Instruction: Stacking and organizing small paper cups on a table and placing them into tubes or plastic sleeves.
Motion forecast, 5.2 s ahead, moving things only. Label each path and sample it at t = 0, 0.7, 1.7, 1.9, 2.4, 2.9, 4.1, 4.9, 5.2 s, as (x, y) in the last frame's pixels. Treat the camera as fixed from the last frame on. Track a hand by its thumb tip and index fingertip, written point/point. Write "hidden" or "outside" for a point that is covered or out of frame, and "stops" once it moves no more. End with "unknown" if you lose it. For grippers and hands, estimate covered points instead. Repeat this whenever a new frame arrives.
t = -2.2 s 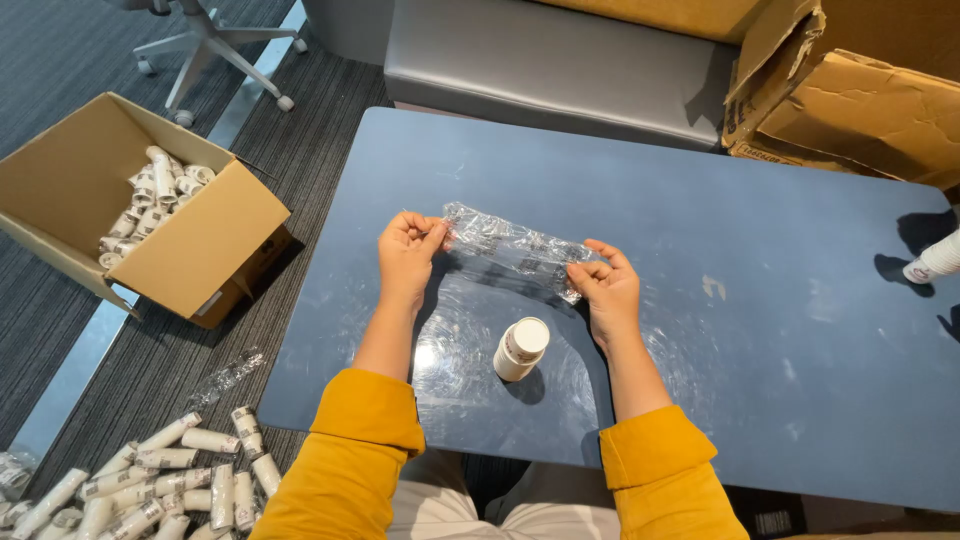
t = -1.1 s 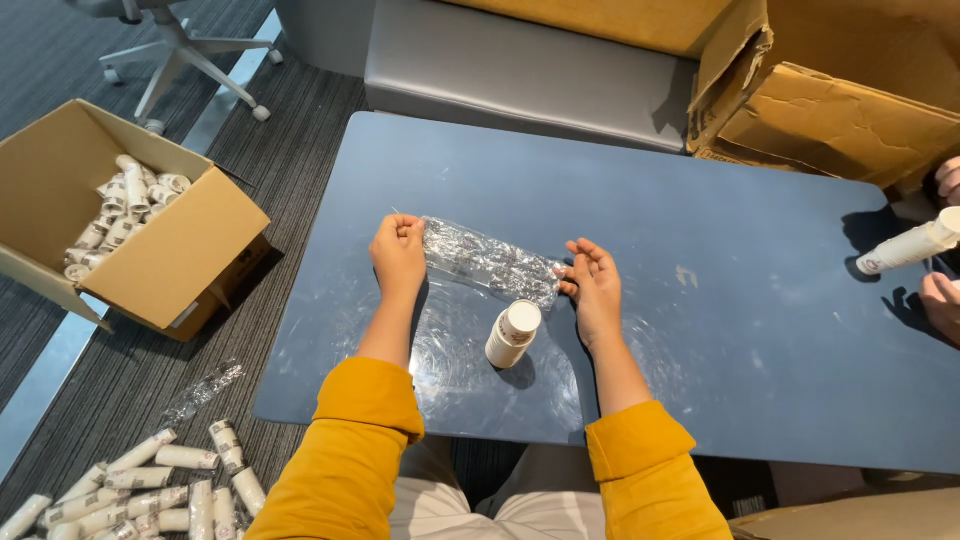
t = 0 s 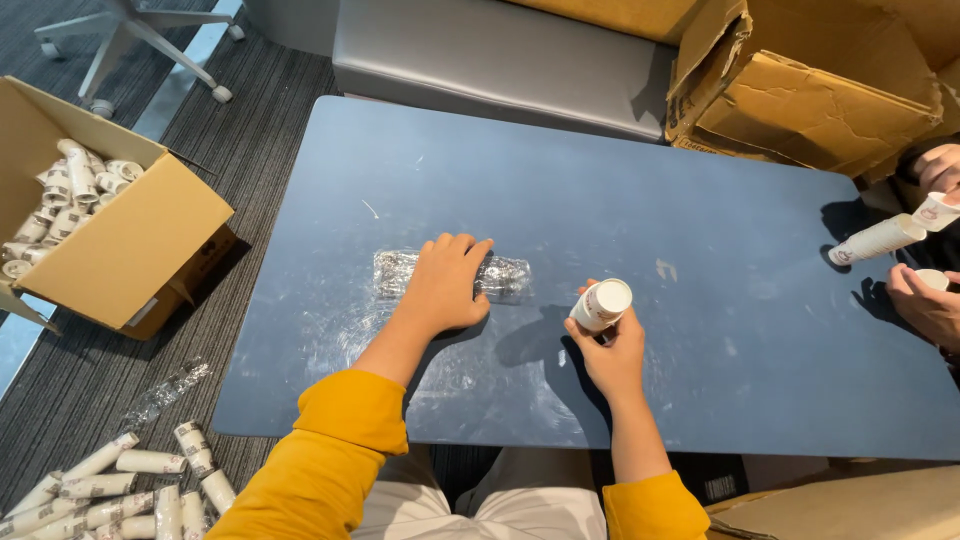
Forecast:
clear plastic sleeve: (451, 274) (466, 296) (473, 290) (477, 293) (466, 293) (469, 294) (430, 280) (443, 279) (448, 277)
tall stack of paper cups: (600, 306) (582, 315) (584, 322) (581, 322) (577, 321) (573, 315) (554, 316) stops
left hand: (480, 294)/(488, 241) (504, 310)/(514, 275) (512, 299)/(515, 269) (516, 307)/(523, 276) (514, 319)/(525, 280) (525, 319)/(530, 282) (502, 314)/(488, 283) (504, 300)/(501, 295) (512, 307)/(508, 304)
right hand: (565, 320)/(588, 285) (594, 332)/(602, 293) (608, 345)/(607, 295) (605, 343)/(605, 294) (600, 341)/(605, 293) (598, 340)/(601, 289) (585, 342)/(569, 296) (573, 345)/(567, 296) (567, 342)/(560, 296)

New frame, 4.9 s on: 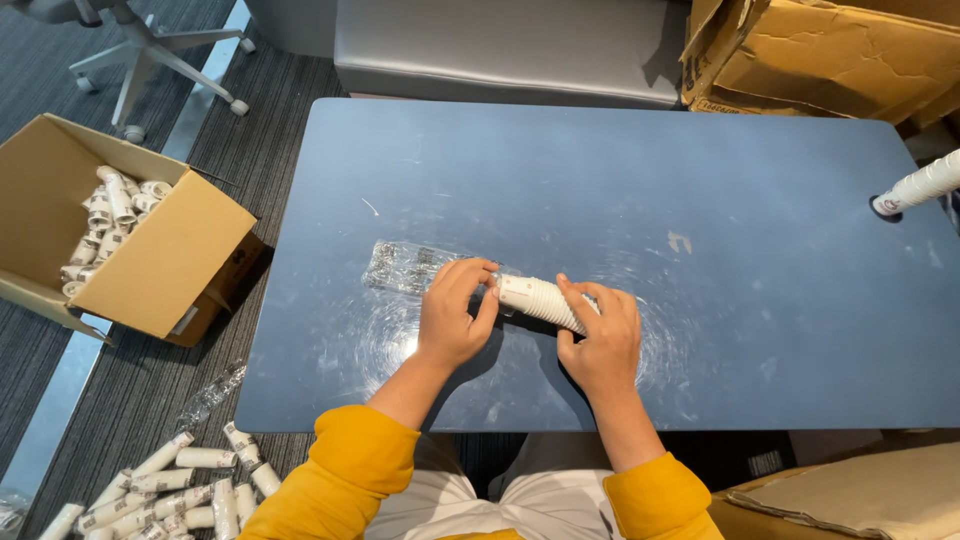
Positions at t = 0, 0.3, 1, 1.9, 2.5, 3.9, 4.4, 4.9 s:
clear plastic sleeve: (429, 273) (433, 271) (450, 276) (448, 243) (481, 252) (523, 319) (500, 299) (495, 286)
tall stack of paper cups: (545, 301) (540, 301) (535, 320) (508, 299) (509, 317) (518, 307) (493, 285) (494, 283)
left hand: (493, 289)/(489, 284) (501, 295)/(497, 293) (534, 324)/(534, 313) (501, 279)/(497, 255) (514, 310)/(522, 278) (534, 328)/(540, 294) (509, 294)/(514, 277) (510, 294)/(513, 267)
right hand: (571, 328)/(558, 279) (564, 326)/(551, 279) (532, 339)/(547, 283) (518, 327)/(551, 272) (516, 344)/(545, 296) (547, 342)/(570, 354) (543, 330)/(561, 334) (538, 338)/(558, 317)

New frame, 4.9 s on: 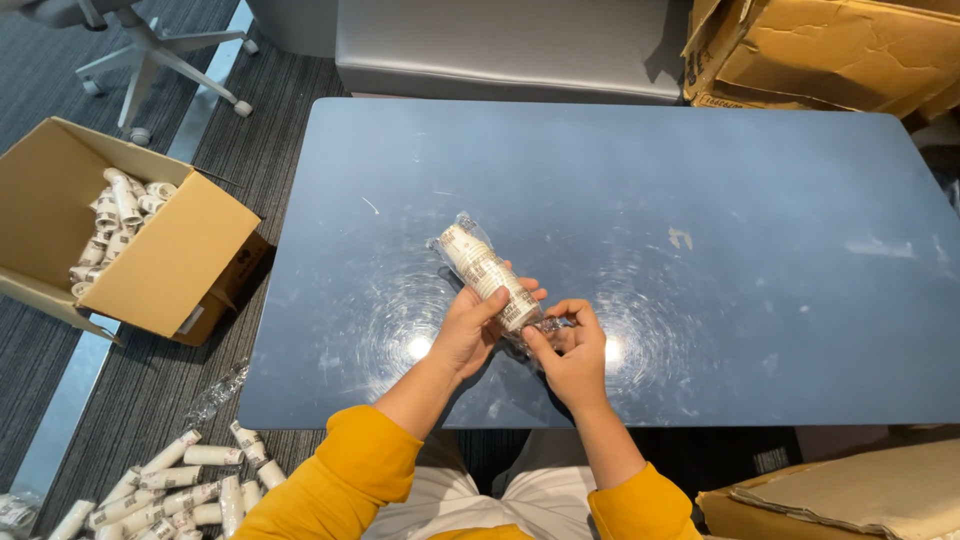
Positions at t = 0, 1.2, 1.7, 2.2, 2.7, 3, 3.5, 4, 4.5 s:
clear plastic sleeve: (490, 280) (503, 278) (495, 270) (527, 288) (547, 305) (752, 433) outside outside outside
tall stack of paper cups: (489, 278) (504, 280) (497, 273) (529, 291) (550, 310) (755, 440) outside outside outside
left hand: (505, 288)/(508, 261) (530, 320)/(528, 275) (520, 314)/(526, 273) (540, 345)/(557, 302) (555, 366)/(556, 327) (762, 524)/(782, 441) outside outside outside
right hand: (533, 331)/(553, 311) (546, 324)/(567, 325) (523, 339)/(518, 323) (542, 321)/(568, 300) (586, 381)/(599, 328) outside/(852, 489) outside outside outside

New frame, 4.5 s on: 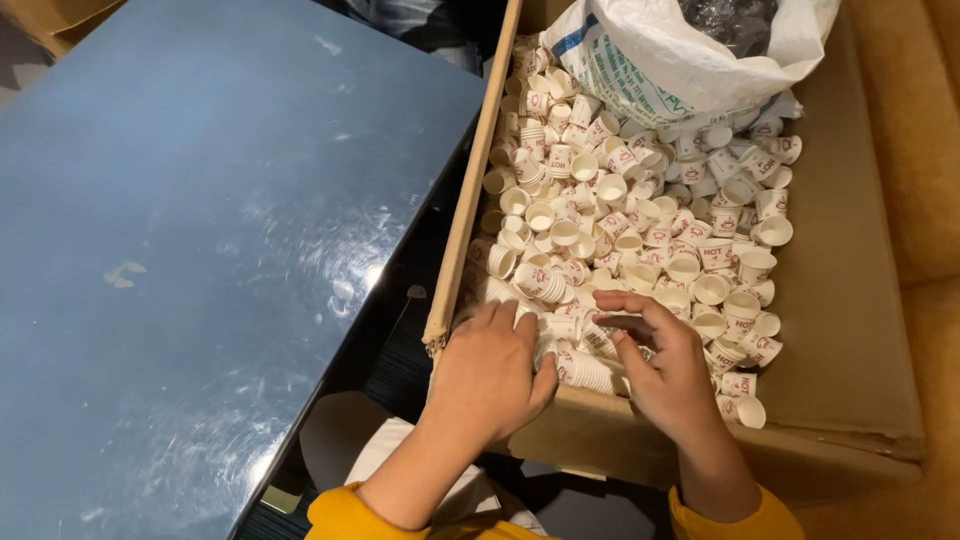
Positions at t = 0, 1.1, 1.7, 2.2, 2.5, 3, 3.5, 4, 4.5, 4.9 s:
clear plastic sleeve: (582, 333) (624, 377) (624, 377) (624, 377) (624, 377) (624, 377) (624, 377) hidden hidden hidden
tall stack of paper cups: (582, 333) (624, 377) (624, 377) (624, 377) (624, 377) (624, 377) (624, 377) hidden hidden hidden
bunch of loose paper cups: hidden hidden (591, 234) (578, 251) (570, 254) (591, 241) (620, 197) (332, 189) (211, 284) (186, 289)
left hand: (552, 356)/(525, 334) (599, 180)/(546, 158) (567, 209)/(516, 212) (570, 206)/(568, 223) (574, 228)/(566, 231) (584, 231)/(584, 208) (611, 199)/(606, 158) (313, 206)/(319, 144) (205, 301)/(175, 257) (178, 320)/(128, 268)
right hand: (609, 335)/(597, 306) (686, 187)/(682, 184) (633, 213)/(646, 218) (611, 211)/(602, 226) (589, 249)/(601, 241) (608, 229)/(606, 216) (645, 198)/(646, 180) (344, 200)/(365, 134) (193, 317)/(202, 246) (200, 318)/(189, 240)

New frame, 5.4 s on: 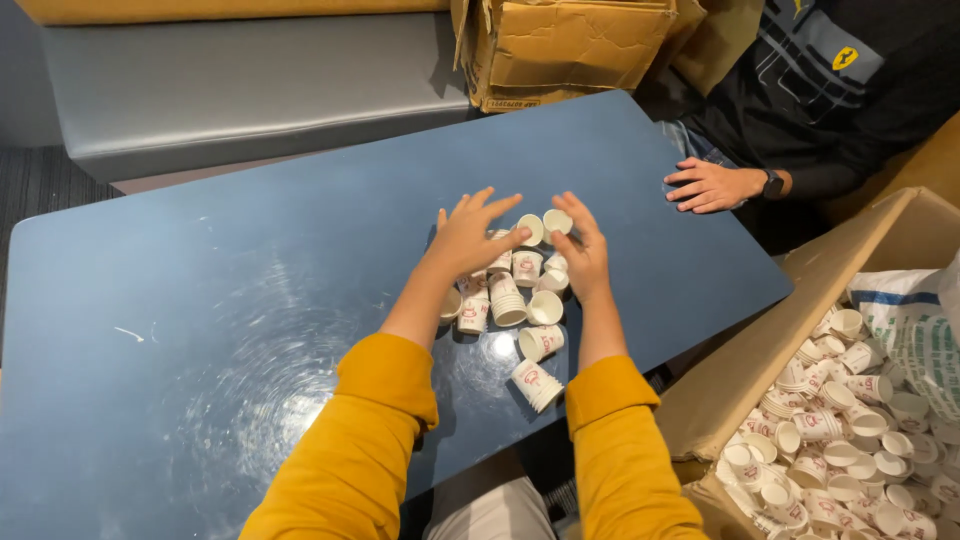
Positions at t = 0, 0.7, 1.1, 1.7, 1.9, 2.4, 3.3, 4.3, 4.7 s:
short stack of paper cups: (537, 386) (537, 386) (510, 386) (399, 448) (403, 413) (477, 370) (394, 402) (510, 384) (516, 384)
small white paper cup: hidden hidden hidden hidden hidden (460, 376) (498, 361) stops
left hand: (527, 231)/(513, 191) (536, 327)/(532, 274) (511, 415)/(523, 379) (433, 446)/(409, 363) (435, 449)/(385, 350) (469, 394)/(453, 356) (398, 416)/(393, 378) (468, 373)/(448, 345) (434, 392)/(427, 371)
right hand: (554, 230)/(557, 200) (584, 206)/(575, 188) (630, 280)/(629, 276) (459, 380)/(441, 378) (442, 398)/(443, 360) (479, 370)/(497, 328) (416, 403)/(424, 360) (515, 392)/(534, 361) (524, 396)/(528, 357)

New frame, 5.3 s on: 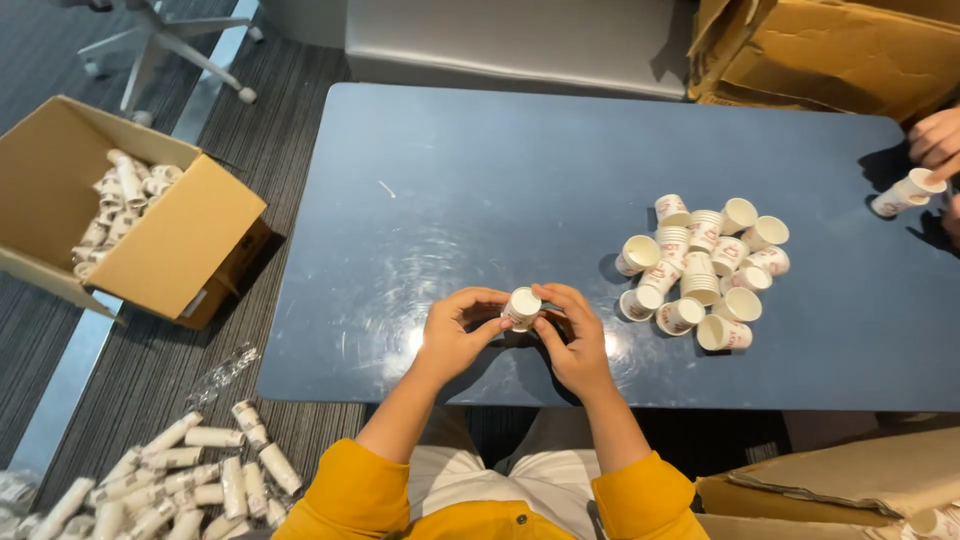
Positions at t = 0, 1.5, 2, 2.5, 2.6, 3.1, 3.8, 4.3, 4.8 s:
small white paper cup: (641, 301) (641, 301) (633, 317) (603, 315) (561, 305) (511, 305) (511, 301) (507, 301) (502, 307)
left hand: (509, 322)/(510, 299) (624, 334)/(627, 280) (612, 328)/(627, 296) (573, 327)/(592, 305) (533, 321)/(551, 299) (489, 314)/(497, 298) (491, 312)/(497, 297) (491, 309)/(496, 295) (495, 310)/(493, 307)
right hand: (538, 319)/(538, 289) (630, 330)/(658, 303) (640, 332)/(654, 312) (602, 334)/(625, 315) (564, 323)/(580, 305) (523, 322)/(525, 302) (520, 323)/(524, 296) (522, 319)/(519, 294) (510, 323)/(511, 304)

